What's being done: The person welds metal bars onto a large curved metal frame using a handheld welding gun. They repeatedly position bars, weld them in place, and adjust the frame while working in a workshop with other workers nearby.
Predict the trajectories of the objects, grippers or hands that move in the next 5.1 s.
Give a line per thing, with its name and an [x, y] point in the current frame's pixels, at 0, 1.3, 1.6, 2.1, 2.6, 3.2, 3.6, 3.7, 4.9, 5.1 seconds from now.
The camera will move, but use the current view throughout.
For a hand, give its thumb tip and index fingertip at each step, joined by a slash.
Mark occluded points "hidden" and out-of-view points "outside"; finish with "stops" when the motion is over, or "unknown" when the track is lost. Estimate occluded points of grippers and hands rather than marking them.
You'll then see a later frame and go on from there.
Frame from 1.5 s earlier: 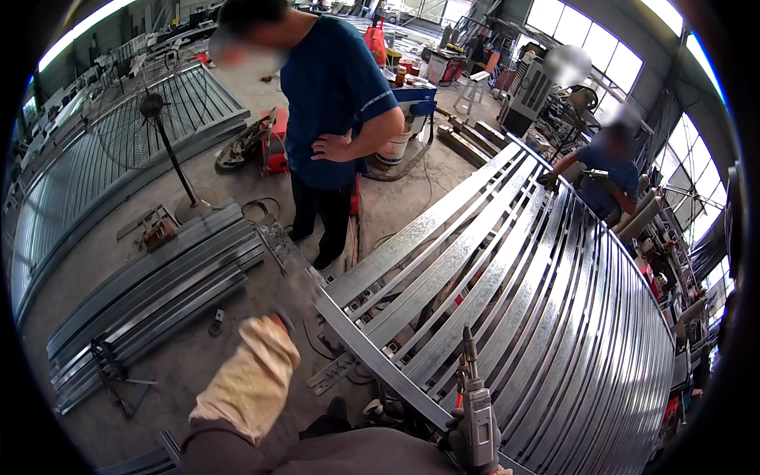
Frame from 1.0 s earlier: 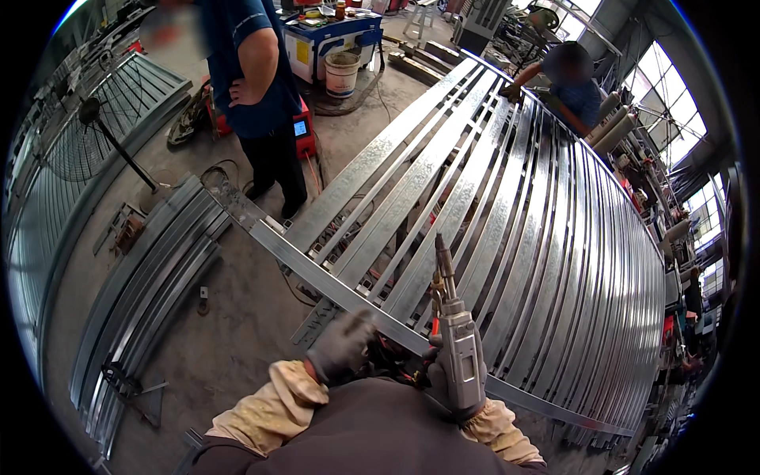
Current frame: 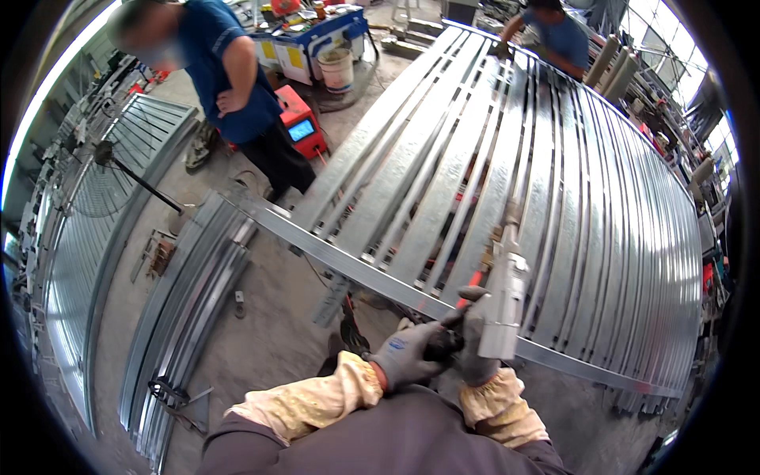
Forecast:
silver handheld welding gun: [505, 294] [324, 346] [309, 339] stops
left hand: [444, 362]/[446, 331] [307, 342]/[323, 322] [311, 333]/[323, 320] [310, 331]/[321, 321] stops
right hand: [475, 314]/[467, 292] [306, 347]/[339, 331] [297, 342]/[319, 331] [292, 338]/[321, 332] [296, 340]/[319, 331] [292, 335]/[320, 328] stops

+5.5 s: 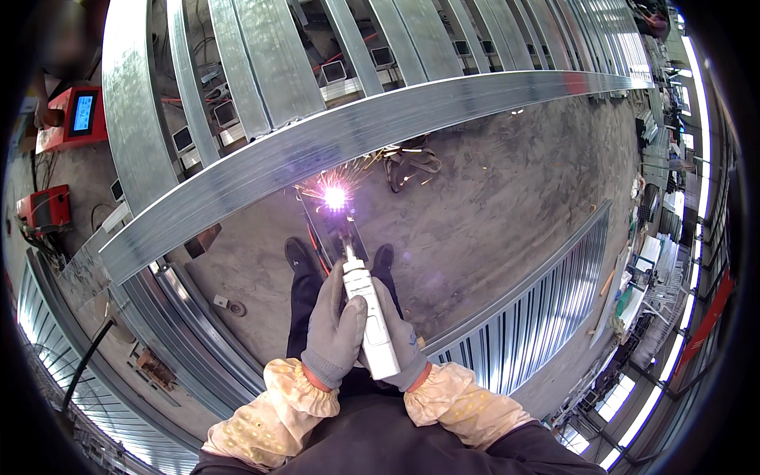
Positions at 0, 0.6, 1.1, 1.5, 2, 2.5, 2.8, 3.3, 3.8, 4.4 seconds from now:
silver handheld welding gun: [366, 309] [369, 313] [368, 313] [431, 329] [680, 276] hidden hidden hidden hidden outside
left hand: [359, 301]/[342, 264] [363, 306]/[346, 268] [362, 306]/[345, 267] [413, 333]/[385, 276] [565, 361]/[577, 303] [692, 272]/[694, 213] unknown

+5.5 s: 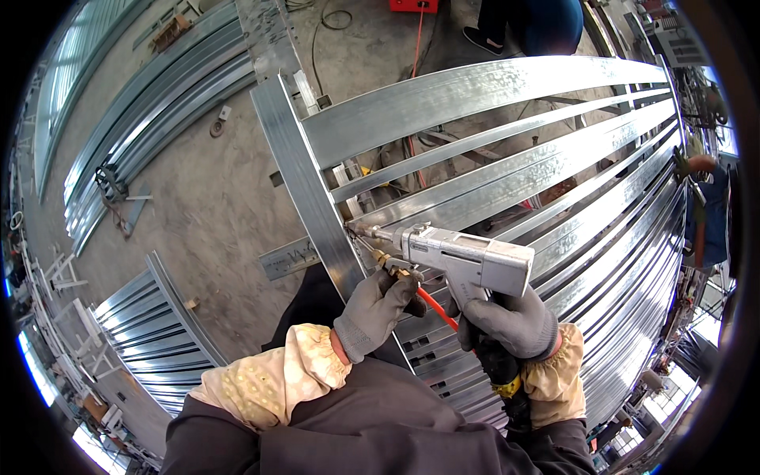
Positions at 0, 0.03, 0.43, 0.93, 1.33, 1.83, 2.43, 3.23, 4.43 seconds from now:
silver handheld welding gun: [463, 258] [463, 258] [464, 260] [463, 261] [461, 263] [459, 259] [459, 262] [456, 269] [613, 356]
left hand: [408, 279]/[417, 280] [409, 279]/[417, 280] [409, 282]/[419, 278] [410, 280]/[422, 277] [412, 280]/[422, 280] [408, 280]/[417, 278] [412, 281]/[420, 281] [410, 282]/[417, 288] [462, 378]/[472, 347]
right hand: [471, 310]/[456, 282] [471, 310]/[456, 282] [469, 314]/[455, 286] [468, 315]/[455, 285] [468, 315]/[454, 286] [466, 310]/[453, 289] [468, 313]/[456, 293] [464, 319]/[453, 289] [603, 399]/[607, 357]

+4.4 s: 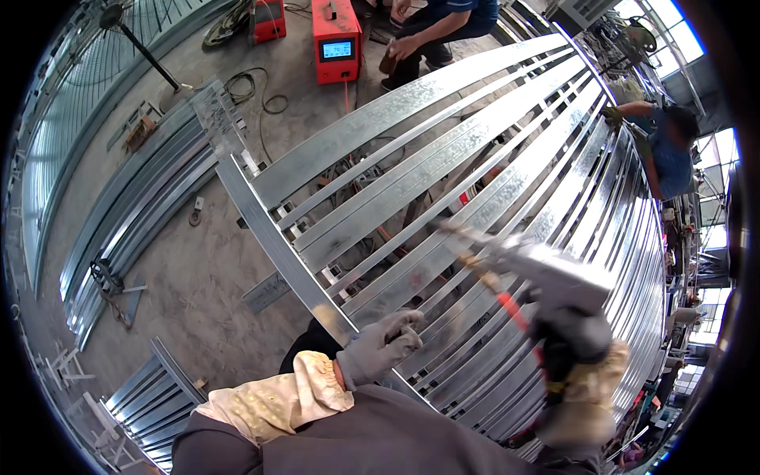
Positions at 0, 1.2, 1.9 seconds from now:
silver handheld welding gun: [540, 268] [381, 266] [383, 269]
left hand: [413, 341]/[419, 317] [349, 291]/[355, 284] [349, 293]/[355, 284]
right hand: [552, 309]/[540, 275] [381, 288]/[374, 272] [381, 289]/[375, 277]

